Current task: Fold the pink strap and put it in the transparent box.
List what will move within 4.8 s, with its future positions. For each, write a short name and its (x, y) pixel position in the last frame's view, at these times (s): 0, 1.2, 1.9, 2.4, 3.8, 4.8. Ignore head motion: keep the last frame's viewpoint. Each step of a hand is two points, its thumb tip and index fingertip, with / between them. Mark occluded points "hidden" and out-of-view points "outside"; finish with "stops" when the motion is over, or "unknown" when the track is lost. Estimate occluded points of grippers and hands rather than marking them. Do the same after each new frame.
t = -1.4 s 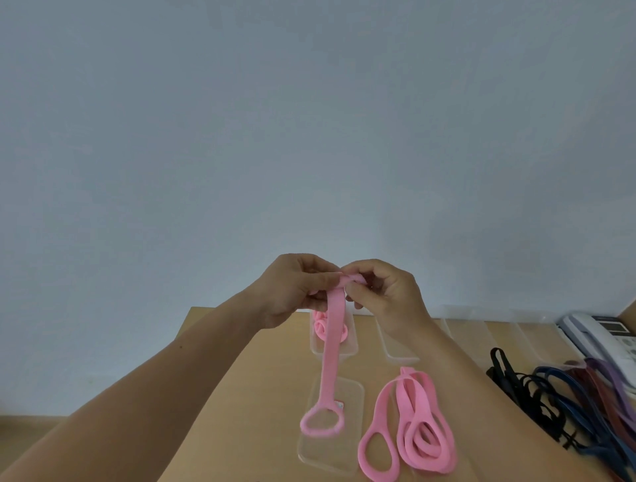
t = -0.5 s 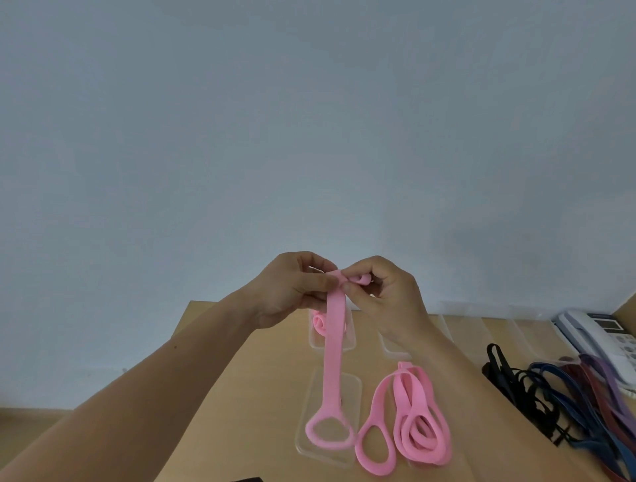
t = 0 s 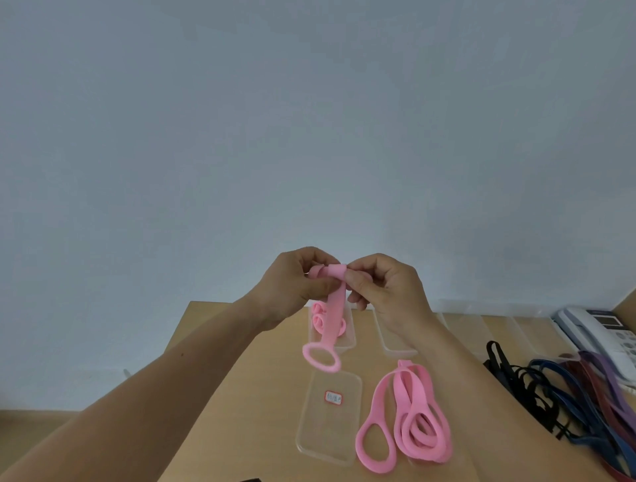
light pink strap with ring ends: (333, 308) (343, 324) (337, 316) (336, 332) (329, 310) (331, 299)
left hand: (334, 287)/(335, 270) (340, 301)/(336, 297) (345, 298)/(340, 274) (341, 288)/(336, 290) (334, 304)/(341, 281) (329, 307)/(330, 286)
right hand: (343, 274)/(347, 274) (345, 285)/(348, 278) (352, 279)/(350, 279) (343, 299)/(350, 279) (343, 283)/(341, 290) (341, 279)/(340, 282)

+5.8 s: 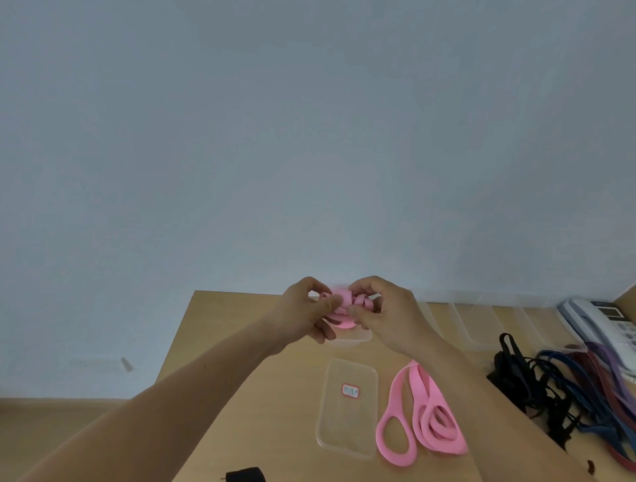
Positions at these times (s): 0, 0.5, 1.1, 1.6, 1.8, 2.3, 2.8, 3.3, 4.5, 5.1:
light pink strap with ring ends: (345, 302) (354, 308) (345, 329) (342, 329) (347, 329) (349, 329) (356, 326) (349, 330) stops
transparent lid with label: (348, 408) (348, 408) (348, 408) (348, 408) (348, 408) (348, 408) (348, 408) (348, 408) (345, 336) (342, 316)
left hand: (340, 298)/(331, 299) (344, 307)/(344, 305) (338, 326)/(335, 328) (337, 326)/(337, 327) (340, 332)/(337, 335) (346, 332)/(345, 329) (351, 332)/(346, 331) (389, 361)/(388, 345) (320, 312)/(320, 314) (318, 303)/(316, 301)
right hand: (348, 309)/(348, 293) (360, 313)/(356, 303) (343, 327)/(347, 327) (339, 325)/(346, 324) (350, 323)/(349, 322) (350, 329)/(349, 333) (365, 326)/(357, 322) (426, 371)/(421, 373) (360, 321)/(365, 330) (355, 293)/(360, 302)

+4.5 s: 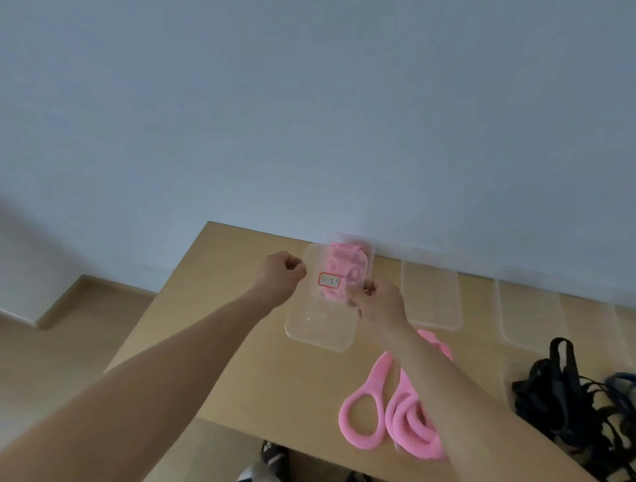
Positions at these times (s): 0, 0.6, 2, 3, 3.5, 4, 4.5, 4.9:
transparent lid with label: (327, 297) (344, 272) (339, 280) (338, 276) (342, 277) (337, 273) (336, 271) (339, 266)
left hand: (302, 265)/(302, 267) (318, 254)/(319, 251) (318, 248)/(320, 239) (341, 267)/(339, 241) (348, 269)/(346, 248) (340, 271)/(342, 247) (339, 277)/(331, 251) (341, 274)/(334, 247)
right hand: (349, 283)/(353, 295) (363, 249)/(369, 261) (361, 263)/(363, 244) (357, 264)/(361, 266) (367, 284)/(368, 301) (348, 305)/(359, 308) (349, 300)/(354, 303) (350, 291)/(354, 301)

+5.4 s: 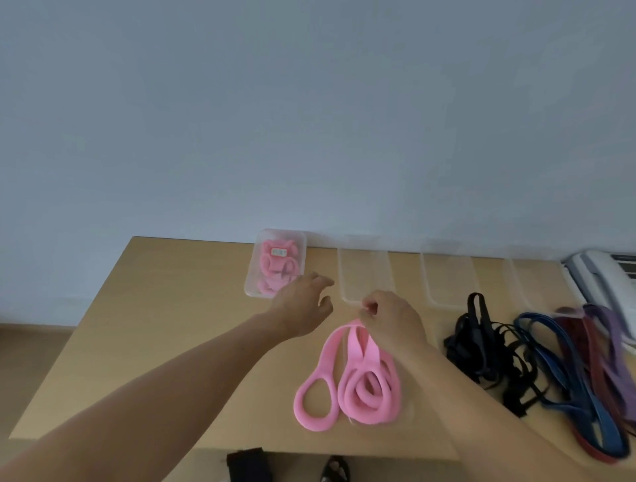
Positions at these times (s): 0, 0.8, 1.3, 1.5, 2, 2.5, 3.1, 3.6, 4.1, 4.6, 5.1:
pink strap with loop ends: (327, 360) (330, 359) (357, 351) (373, 356) (440, 375) (419, 376) (407, 371) (398, 327) (408, 347) (397, 313) (406, 361)
left hand: (326, 296)/(331, 279) (366, 342)/(369, 329) (402, 298)/(392, 318) (409, 277)/(413, 279) (459, 285)/(449, 318) (427, 314)/(428, 306) (410, 303)/(417, 309) (407, 293)/(396, 291) (415, 282)/(420, 292) (413, 289)/(415, 275) (418, 288)/(418, 289)
right hand: (364, 307)/(364, 303) (364, 346)/(363, 344) (429, 270)/(422, 270) (439, 256)/(439, 259) (466, 288)/(460, 275) (454, 289)/(447, 298) (424, 301)/(425, 299) (420, 286)/(420, 280) (427, 290)/(425, 283) (427, 275)/(422, 279) (414, 289)/(426, 278)

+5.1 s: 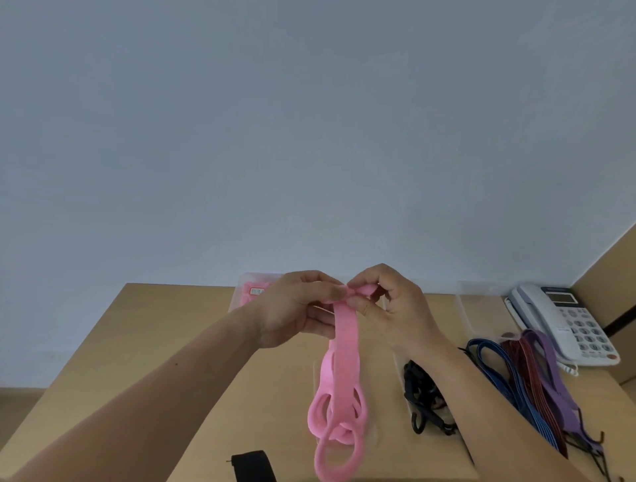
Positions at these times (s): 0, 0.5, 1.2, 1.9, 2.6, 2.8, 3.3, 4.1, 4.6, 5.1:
pink strap with loop ends: (346, 358) (346, 318) (341, 323) (343, 317) (347, 304) (348, 321) (336, 317) (344, 312) (343, 311) (337, 306)
left hand: (346, 295)/(349, 297) (348, 314)/(349, 294) (341, 299)/(341, 299) (344, 316)/(351, 305) (344, 300)/(342, 288) (344, 303)/(341, 292) (342, 301)/(338, 282) (335, 314)/(343, 299) (338, 327)/(340, 286) (336, 298)/(356, 307)
right hand: (347, 299)/(350, 286) (352, 293)/(352, 293) (340, 309)/(343, 292) (348, 305)/(350, 287) (349, 287)/(355, 274) (346, 290)/(354, 275) (346, 287)/(346, 279) (345, 322)/(349, 292) (346, 305)/(348, 290) (343, 307)/(345, 288)

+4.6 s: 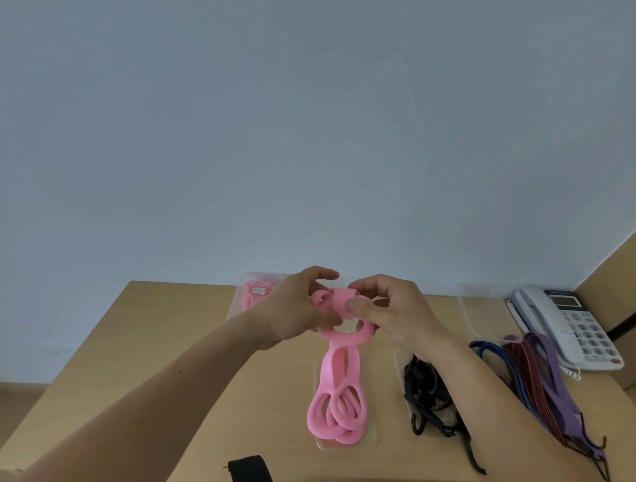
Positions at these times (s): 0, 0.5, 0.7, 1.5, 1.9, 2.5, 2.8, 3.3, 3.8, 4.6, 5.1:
pink strap with loop ends: (343, 310) (337, 305) (337, 305) (352, 294) (354, 297) (321, 293) (316, 290) (331, 286) (333, 291) stops
left hand: (338, 326)/(341, 286) (336, 297)/(356, 306) (335, 294)/(351, 301) (354, 301)/(327, 291) (341, 302)/(331, 298) (311, 298)/(299, 297) (305, 295)/(302, 286) (322, 281)/(324, 276) (326, 287)/(325, 286) (321, 295)/(319, 295) (321, 296)/(322, 293)
right hand: (346, 304)/(349, 290) (344, 306)/(345, 287) (341, 309)/(344, 289) (361, 285)/(361, 283) (365, 282)/(365, 288) (329, 277)/(331, 288) (324, 278)/(325, 288) (337, 283)/(339, 280) (339, 286)/(340, 290) (339, 291)/(339, 286) (343, 294)/(341, 290)

